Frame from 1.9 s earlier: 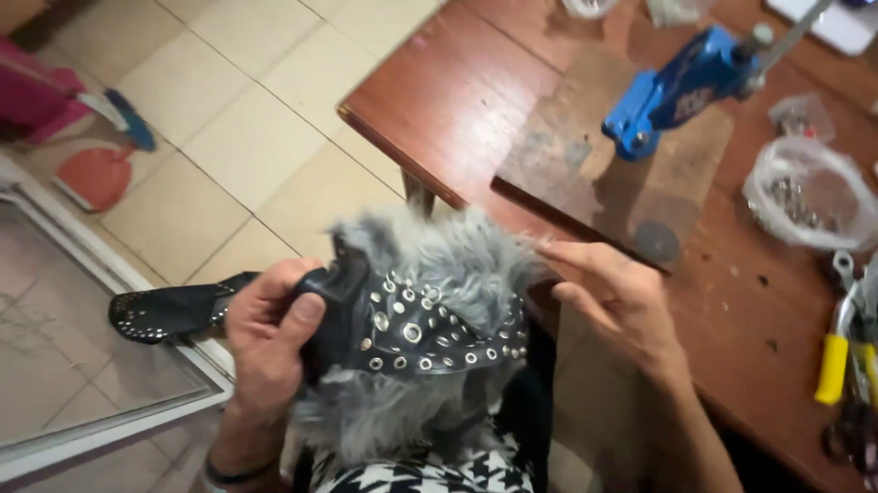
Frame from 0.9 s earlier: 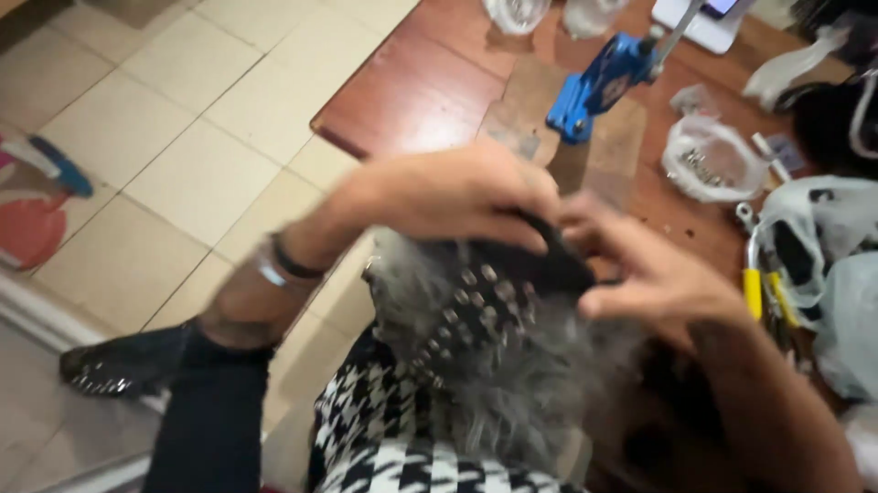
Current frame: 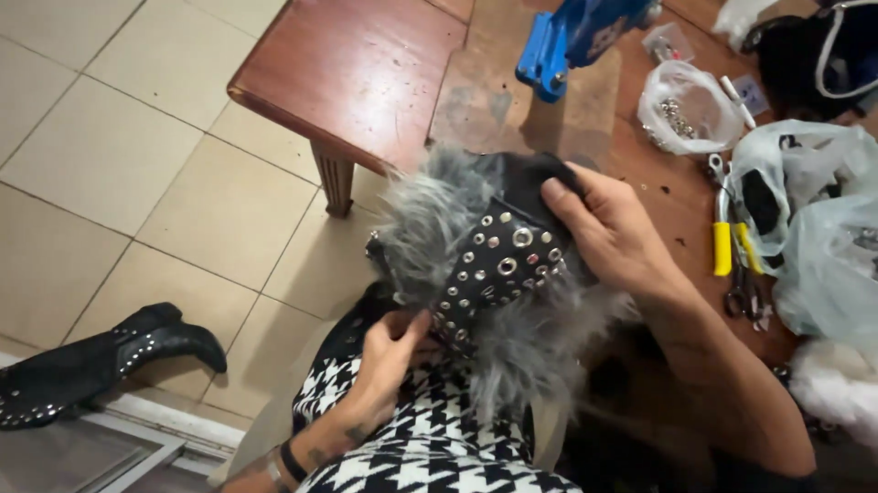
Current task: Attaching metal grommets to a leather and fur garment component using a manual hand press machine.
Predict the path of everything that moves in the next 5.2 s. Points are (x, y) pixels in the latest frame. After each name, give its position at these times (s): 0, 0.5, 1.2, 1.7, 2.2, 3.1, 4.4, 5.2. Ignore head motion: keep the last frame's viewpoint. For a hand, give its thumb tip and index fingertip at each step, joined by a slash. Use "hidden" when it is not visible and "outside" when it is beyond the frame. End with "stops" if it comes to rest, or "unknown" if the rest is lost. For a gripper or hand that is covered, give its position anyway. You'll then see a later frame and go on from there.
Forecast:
grey fur and studded black leather piece: (487, 274) (548, 269) (539, 265) (549, 261) (520, 322) (590, 142) (442, 99) (427, 118)
left hand: (426, 313)/(429, 321) (402, 327)/(384, 324) (449, 299)/(458, 274) (445, 292)/(443, 281) (368, 304)/(367, 292) (279, 40)/(317, 38) (111, 184)/(163, 176) (49, 117)/(87, 125)
right hand: (554, 185)/(535, 186) (632, 162)/(619, 173) (633, 223)/(680, 194) (562, 376)/(568, 344) (485, 235)/(515, 228) outside outside outside

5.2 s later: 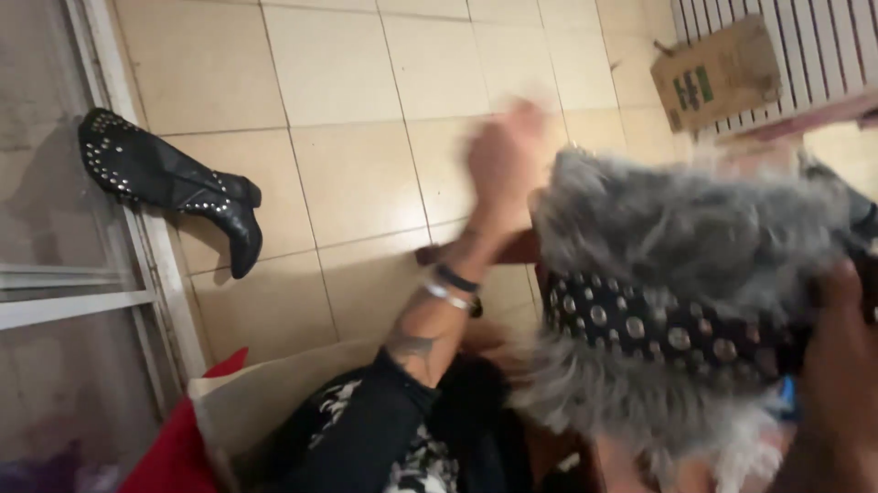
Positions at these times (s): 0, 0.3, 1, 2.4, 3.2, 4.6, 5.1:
grey fur and studded black leather piece: (679, 315) (662, 338) (664, 344) (668, 311) (679, 311) (671, 339) (667, 333)
left hand: (517, 106)/(508, 118) (580, 152)/(545, 144) (422, 91)/(435, 129) (657, 217)/(624, 198) (511, 113)/(509, 113) (608, 205)/(616, 188) (579, 188)/(587, 168)
right hand: (840, 263)/(811, 270) (817, 288)/(804, 279) (826, 309)/(831, 295) (809, 263)/(800, 265) (824, 272)/(814, 271) (809, 295)/(800, 299) (808, 291)/(798, 296)

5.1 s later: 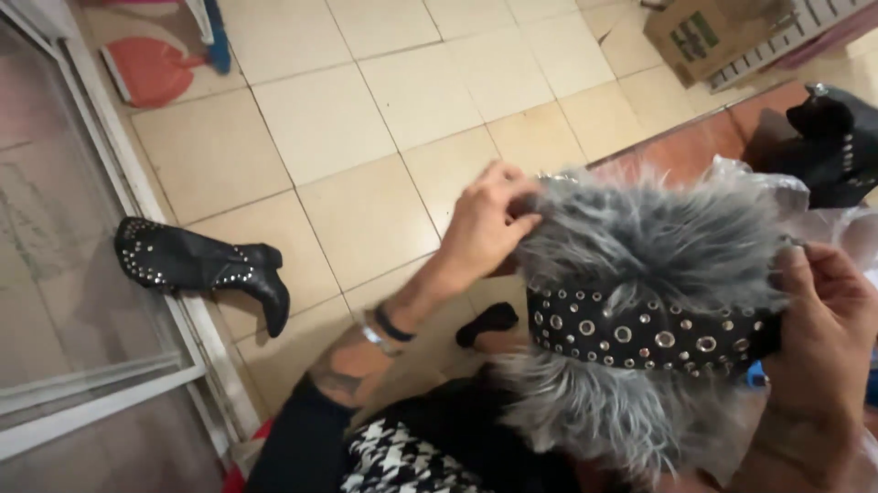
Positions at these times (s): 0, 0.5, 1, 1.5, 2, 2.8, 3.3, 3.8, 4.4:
grey fur and studded black leather piece: (645, 326) (641, 316) (644, 304) (635, 301) (644, 295) (648, 284) (647, 308) (679, 306) (612, 294)
left hand: (527, 195)/(528, 176) (519, 195)/(513, 180) (479, 167)/(484, 165) (448, 122)/(444, 114) (421, 127)/(419, 122) (413, 170)/(408, 168) (433, 199)/(431, 191) (492, 171)/(477, 155) (599, 159)/(597, 135)
right hand: (786, 254)/(777, 260) (783, 262)/(775, 272) (794, 258)/(787, 260) (798, 250)/(790, 252) (807, 244)/(798, 248) (827, 231)/(816, 238) (829, 258)/(817, 265) (815, 232)/(785, 222) (719, 238)/(716, 229)

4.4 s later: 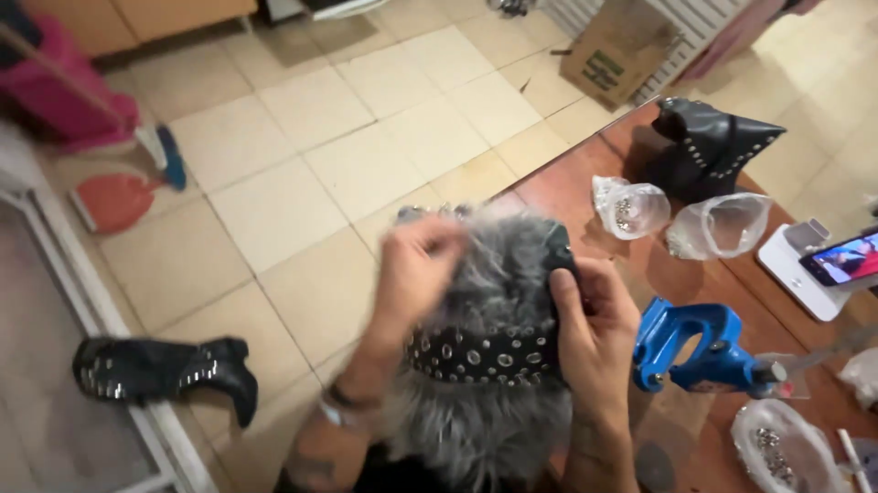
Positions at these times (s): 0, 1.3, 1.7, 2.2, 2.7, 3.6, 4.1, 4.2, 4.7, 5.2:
grey fur and studded black leather piece: (483, 349) (440, 465) outside (243, 391) (239, 419) (222, 310) (215, 193) (205, 143) outside outside
left hand: (447, 219)/(439, 198) (356, 195)/(374, 168) outside/(395, 433) (190, 328)/(232, 277) (71, 375)/(125, 303) (127, 236)/(137, 256) (99, 124)/(66, 167) (110, 65)/(81, 105) outside outside
right hand: (567, 272)/(565, 262) (445, 392)/(445, 363) outside/(446, 446) (452, 354)/(443, 321) unknown

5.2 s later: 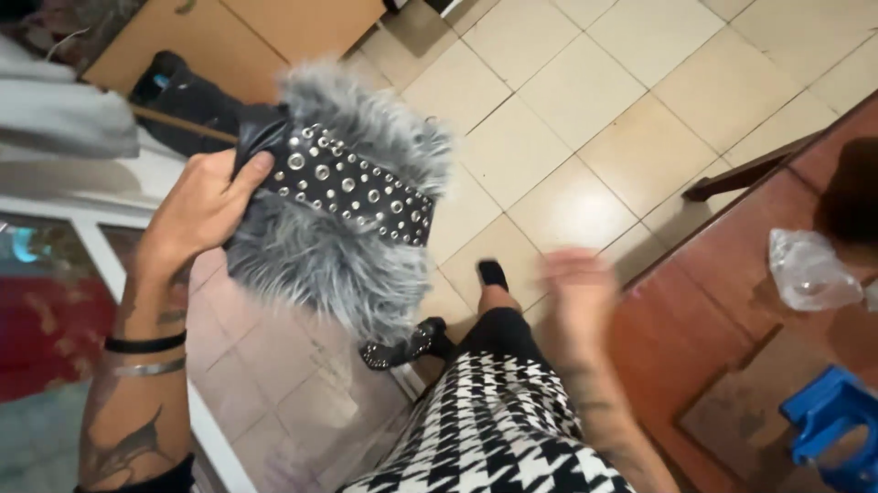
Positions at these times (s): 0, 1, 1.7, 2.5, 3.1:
grey fur and studded black leather piece: (343, 199) outside outside outside outside
left hand: (274, 156)/(262, 168) outside outside outside outside
right hand: (553, 272)/(556, 263) (867, 86)/(836, 95) outside outside outside

